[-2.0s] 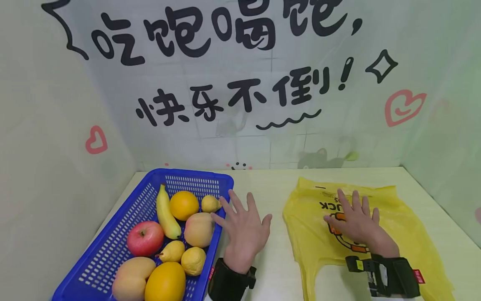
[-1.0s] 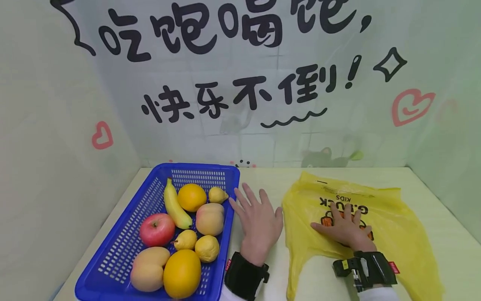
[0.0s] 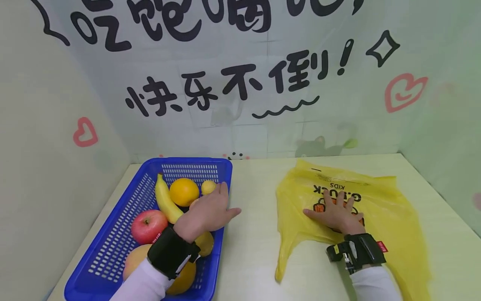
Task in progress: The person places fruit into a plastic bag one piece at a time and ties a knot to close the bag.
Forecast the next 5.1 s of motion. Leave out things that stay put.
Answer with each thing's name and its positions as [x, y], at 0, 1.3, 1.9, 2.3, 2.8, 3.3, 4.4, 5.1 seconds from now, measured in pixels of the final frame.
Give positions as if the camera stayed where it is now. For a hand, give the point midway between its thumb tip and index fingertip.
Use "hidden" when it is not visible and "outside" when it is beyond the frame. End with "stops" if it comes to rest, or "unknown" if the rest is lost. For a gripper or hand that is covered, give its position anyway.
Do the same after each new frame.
yellow plastic bag: [352, 217] [341, 211] [343, 212] [340, 216] [339, 219] stops
blue plastic basket: [159, 227] [159, 228] [159, 228] [165, 226] [179, 220] stops
left hand: [229, 193] [229, 195] [229, 204] [234, 203] [245, 199] [249, 198] [295, 247] [299, 217]
right hand: [311, 198] [313, 189] [324, 202] [321, 203] [319, 204] [321, 201] [305, 209] [305, 211]

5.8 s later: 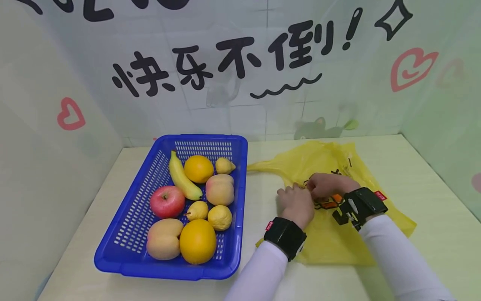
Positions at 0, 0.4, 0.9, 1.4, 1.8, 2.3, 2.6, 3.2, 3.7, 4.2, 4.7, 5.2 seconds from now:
yellow plastic bag: [335, 205] [336, 201] [336, 197] [340, 198] [336, 206] [336, 202] [338, 202] [350, 188] [341, 189] [339, 189] stops
left hand: [301, 198] [304, 195] [300, 197] [300, 202] [303, 205] [308, 214] [311, 215] [303, 212] [306, 212] [259, 196] [203, 163] [205, 165]
right hand: [309, 196] [311, 189] [337, 162] [351, 159] [328, 183] [336, 176] [344, 164] [380, 131] [363, 142] [351, 143] [348, 146] [348, 146]

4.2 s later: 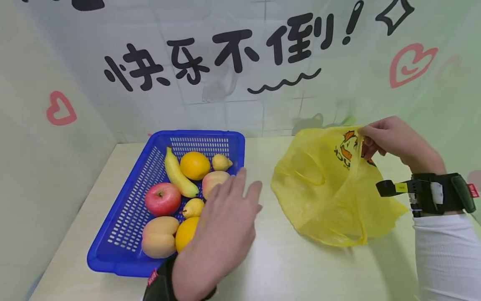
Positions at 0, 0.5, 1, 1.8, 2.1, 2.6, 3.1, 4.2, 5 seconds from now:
yellow plastic bag: [337, 187] [335, 189] [334, 189] [333, 186] [333, 186] [331, 185] [331, 184] [327, 185] [325, 188]
small orange: [195, 166] [195, 166] [195, 166] [198, 167] [197, 167] [197, 168] [197, 168] [242, 146] [309, 169]
left hand: [256, 195] [200, 161] [202, 162] [201, 166] [201, 169] [202, 169] [203, 168] [246, 145] [308, 171]
right hand: [350, 141] [347, 143] [347, 144] [344, 142] [343, 142] [344, 138] [346, 135] [341, 139] [337, 137]

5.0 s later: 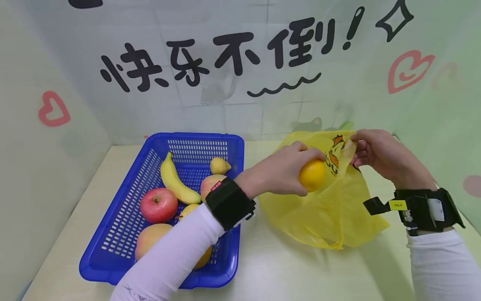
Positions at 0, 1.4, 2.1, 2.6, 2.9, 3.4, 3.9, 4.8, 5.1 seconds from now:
small orange: [310, 174] hidden hidden hidden hidden hidden hidden [315, 202] [315, 202]
left hand: [309, 175] [332, 205] [332, 206] [330, 214] [323, 214] [323, 213] [324, 213] [282, 168] [238, 170]
right hand: [338, 141] [340, 143] [341, 143] [346, 141] [348, 141] [349, 144] [347, 146] [348, 146] [352, 146]

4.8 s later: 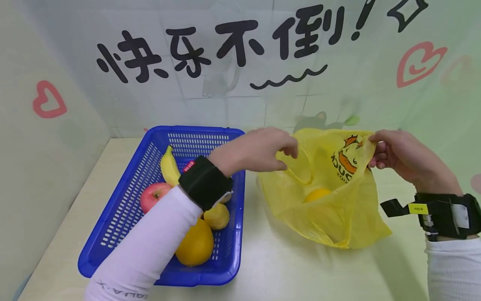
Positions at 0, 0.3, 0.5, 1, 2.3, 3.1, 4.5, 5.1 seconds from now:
peach with pink blush: [217, 187] [217, 187] [217, 187] [218, 186] [218, 175] [273, 155] [338, 173] [331, 175]
left hand: [286, 165] [241, 166] [230, 171] [225, 183] [224, 173] [277, 154] [338, 171] [334, 172]
right hand: [355, 142] [359, 142] [362, 141] [369, 138] [370, 139] [366, 136] stops

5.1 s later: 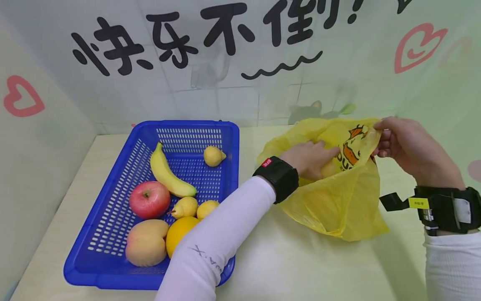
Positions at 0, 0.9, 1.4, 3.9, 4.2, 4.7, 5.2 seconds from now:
peach with pink blush: [326, 169] [319, 172] [316, 174] [309, 169] stops
left hand: [329, 165] [324, 171] [321, 171] [160, 190] [163, 197] [164, 205] [164, 201]

